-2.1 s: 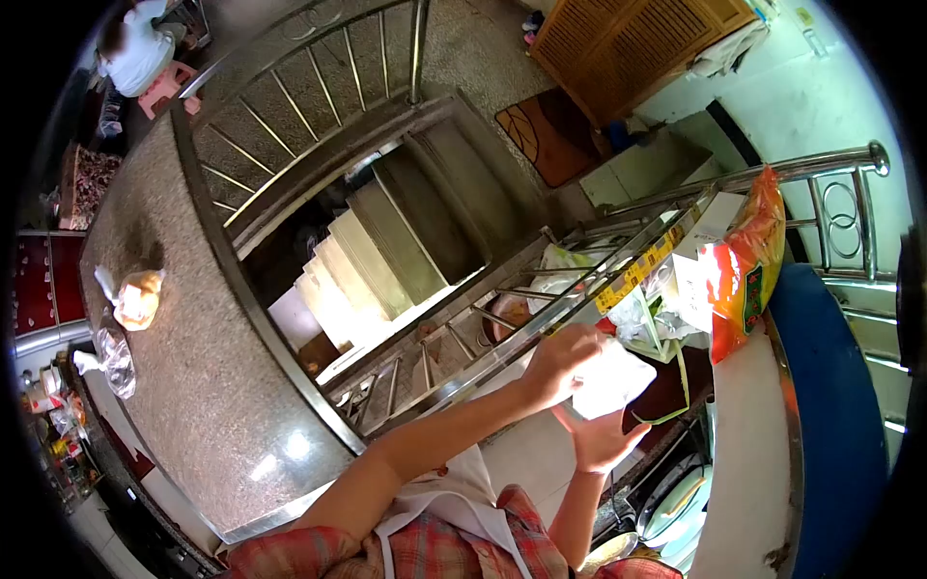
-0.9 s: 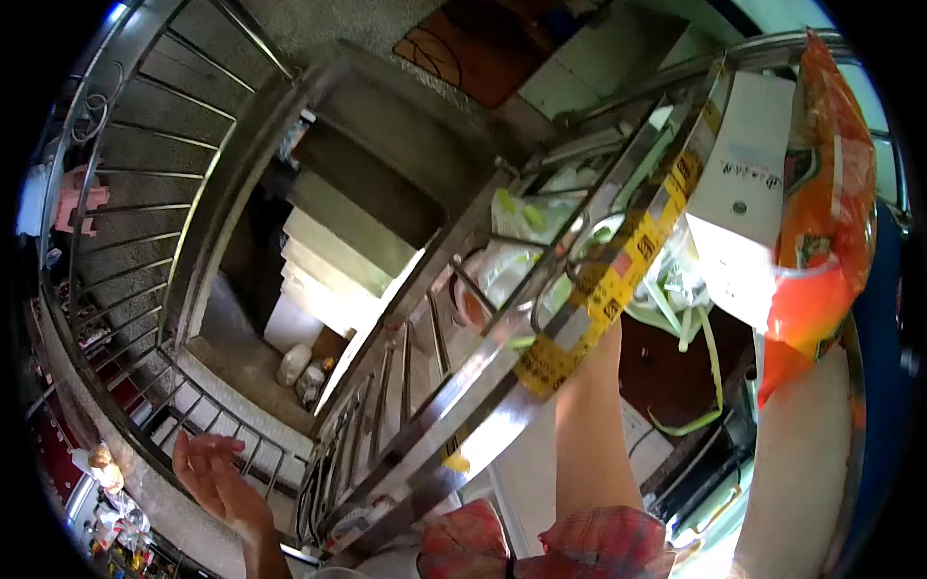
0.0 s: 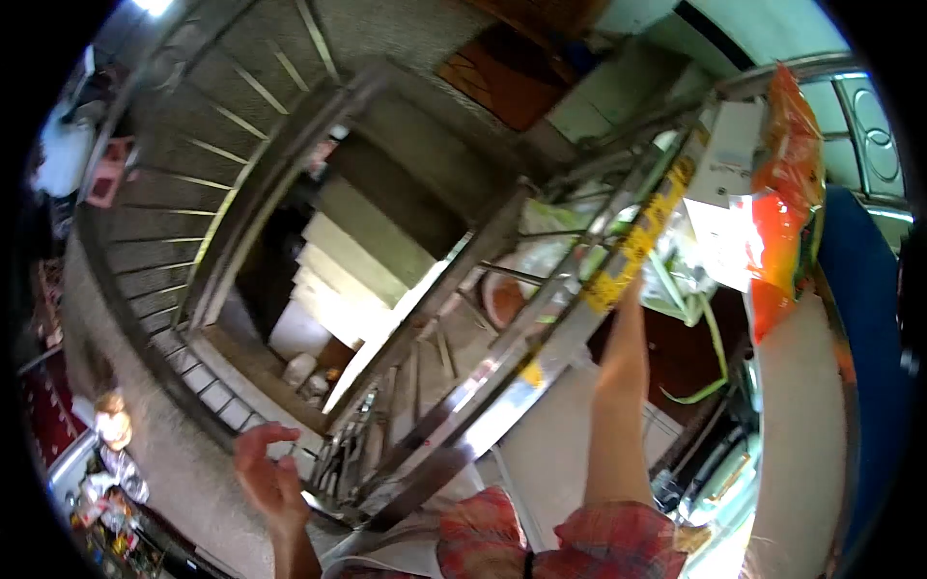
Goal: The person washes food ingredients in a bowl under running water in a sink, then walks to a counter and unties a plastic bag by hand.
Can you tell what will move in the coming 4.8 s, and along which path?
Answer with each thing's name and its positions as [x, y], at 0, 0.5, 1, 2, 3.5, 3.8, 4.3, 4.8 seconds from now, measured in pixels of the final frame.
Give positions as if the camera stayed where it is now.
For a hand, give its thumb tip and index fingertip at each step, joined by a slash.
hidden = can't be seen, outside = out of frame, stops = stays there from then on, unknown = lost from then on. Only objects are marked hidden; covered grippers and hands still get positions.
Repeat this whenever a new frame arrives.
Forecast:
mustard-yellow bowl of food: [665, 561] [665, 561] [665, 561] outside outside stops
left hand: [288, 460]/[258, 431] outside outside outside outside outside outside outside
right hand: [613, 261]/[611, 254] [487, 547]/[483, 541] outside outside outside outside outside outside

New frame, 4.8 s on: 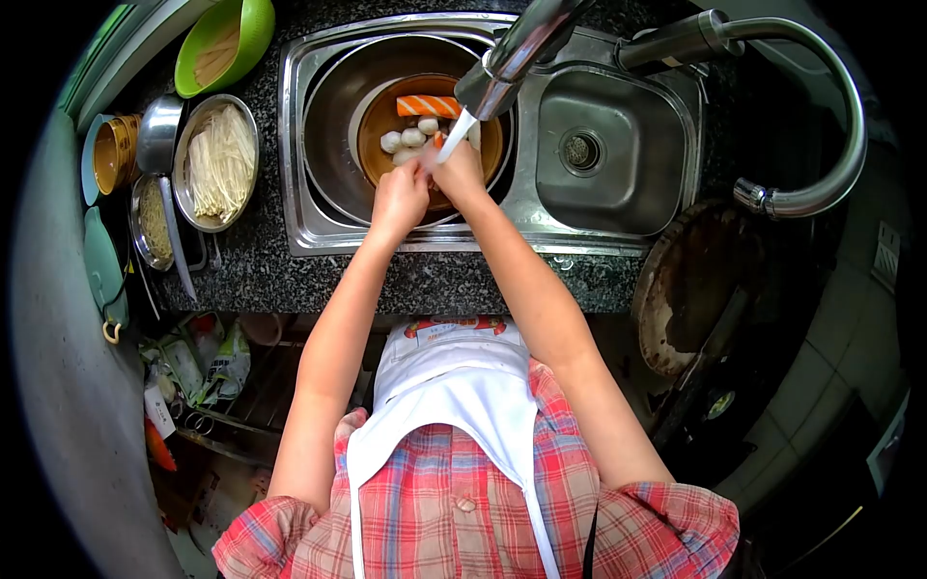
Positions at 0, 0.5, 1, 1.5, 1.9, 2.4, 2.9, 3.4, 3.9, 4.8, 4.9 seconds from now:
left hand: [426, 172]/[425, 167] [446, 186]/[427, 143] [443, 171]/[433, 137] [442, 183]/[435, 145] [432, 163]/[415, 140] [440, 171]/[433, 148] [428, 145]/[409, 114] [422, 124]/[413, 119] [432, 127]/[432, 112] [438, 165]/[433, 129] [437, 165]/[431, 130]
right hand: [430, 146]/[435, 158] [436, 162]/[434, 126] [431, 147]/[435, 116] [435, 146]/[437, 133] [441, 145]/[453, 131] [441, 140]/[436, 145] [448, 151]/[447, 133] [446, 126]/[449, 102] [434, 113]/[429, 105] [428, 147]/[436, 93] [426, 149]/[431, 97]

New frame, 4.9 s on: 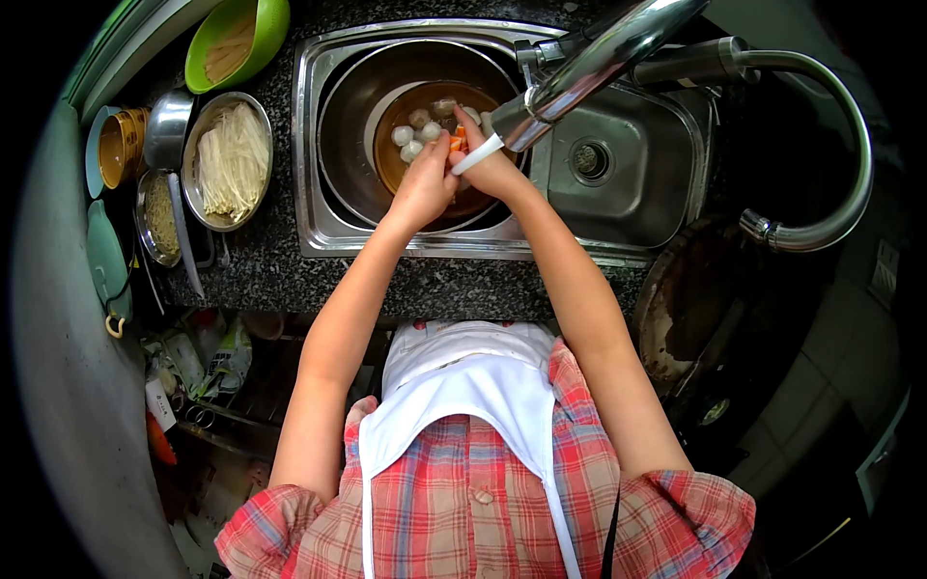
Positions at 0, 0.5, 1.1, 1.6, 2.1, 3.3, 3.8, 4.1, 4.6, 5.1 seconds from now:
clump of orange-striped crab sticks: [458, 146] [452, 148] [461, 144] [455, 157] [443, 164] [434, 179] stops
left hand: [452, 173]/[447, 138] [453, 169]/[447, 143] [457, 173]/[450, 131] [442, 150]/[436, 139] [426, 128]/[439, 133] [441, 131]/[417, 121] [426, 127]/[416, 125] [427, 135]/[412, 124] [442, 127]/[439, 113] [424, 115]/[419, 117]
right hand: [444, 159]/[449, 106] [442, 156]/[441, 121] [452, 167]/[453, 148] [454, 144]/[465, 148] [452, 153]/[445, 150] [469, 139]/[484, 121] [448, 140]/[460, 122] [457, 124]/[481, 96] [438, 143]/[444, 102] [441, 135]/[453, 115]

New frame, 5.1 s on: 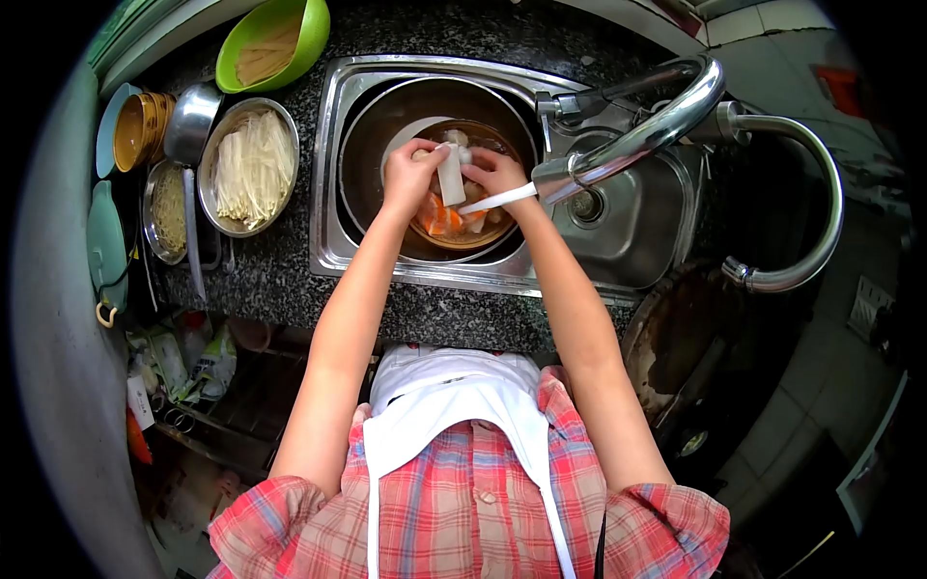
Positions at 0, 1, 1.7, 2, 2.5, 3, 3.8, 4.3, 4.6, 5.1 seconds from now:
mustard-yellow bowl of food: [458, 184] [458, 184] [458, 184] [459, 185] [456, 186] [477, 192] [615, 236] [595, 211] [598, 218] [600, 218]
clump of orange-striped crab sticks: [445, 217] hidden hidden [471, 208] [469, 211] [493, 214] [639, 252] [608, 220] [612, 230] hidden
white ridged food strip: [450, 175] [467, 177] [451, 188] [444, 193] [429, 188] [436, 194] [590, 239] [576, 211] [576, 216] hidden
left hand: [446, 152]/[441, 152] [451, 151]/[456, 153] [459, 211]/[469, 172] [411, 181]/[394, 157] [413, 199]/[414, 175] [419, 208]/[423, 182] [582, 238]/[575, 212] [551, 192]/[551, 173] [567, 208]/[560, 189] [597, 218]/[604, 196]
right hand: [458, 172]/[469, 153] [467, 195]/[471, 182] [529, 125]/[509, 142] [535, 158]/[528, 176] [518, 208]/[529, 198] [542, 214]/[551, 197] [654, 264]/[656, 250] [645, 234]/[647, 221] [632, 241]/[641, 232] [600, 228]/[616, 210]

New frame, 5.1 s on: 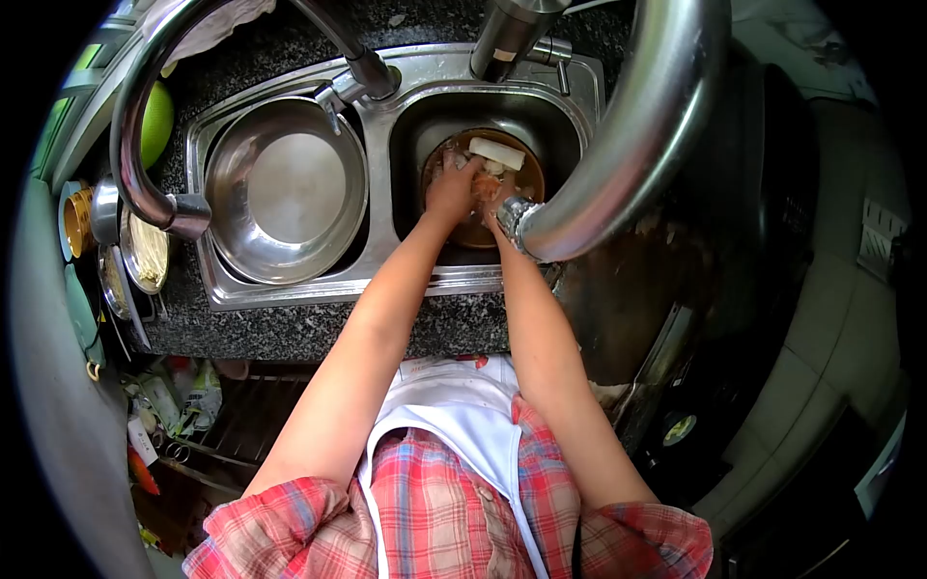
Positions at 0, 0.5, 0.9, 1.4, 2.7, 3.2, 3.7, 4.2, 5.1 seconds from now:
left hand: [476, 189]/[478, 161] [477, 203]/[470, 169] [484, 187]/[458, 144] [469, 167]/[455, 166] [479, 185]/[469, 172] [465, 173]/[476, 153] [506, 192]/[511, 170] [511, 181]/[509, 175] [515, 162]/[527, 162]
right hand: [490, 198]/[507, 173] [515, 181]/[524, 152] [476, 181]/[503, 148] [506, 197]/[511, 186] [480, 164]/[495, 156] [509, 192]/[517, 176] [523, 230]/[549, 219] [535, 196]/[533, 204] [525, 179]/[539, 202]

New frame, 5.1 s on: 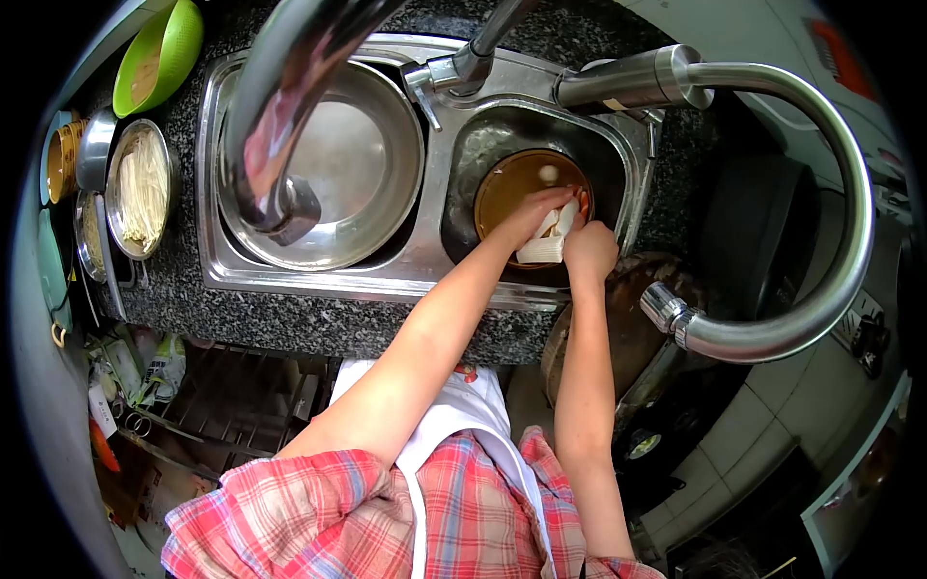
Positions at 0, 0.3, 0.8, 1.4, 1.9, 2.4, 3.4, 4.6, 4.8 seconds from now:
mustard-yellow bowl of food: [533, 207] [531, 202] [530, 201] [546, 210] [573, 213] [559, 201] [623, 245] stops
left hand: [569, 193]/[575, 192] [576, 198]/[573, 190] [563, 200]/[545, 155] [587, 199]/[552, 155] [618, 195]/[572, 145] [556, 200]/[558, 161] [493, 203]/[507, 178] [495, 153]/[515, 156] [497, 141]/[510, 151]
right hand: [578, 213]/[582, 235] [578, 221]/[581, 243] [573, 226]/[571, 242] [595, 234]/[605, 246] [611, 247]/[635, 248] [595, 232]/[591, 233] [636, 153]/[619, 161] [530, 164]/[515, 166] [523, 169]/[513, 158]

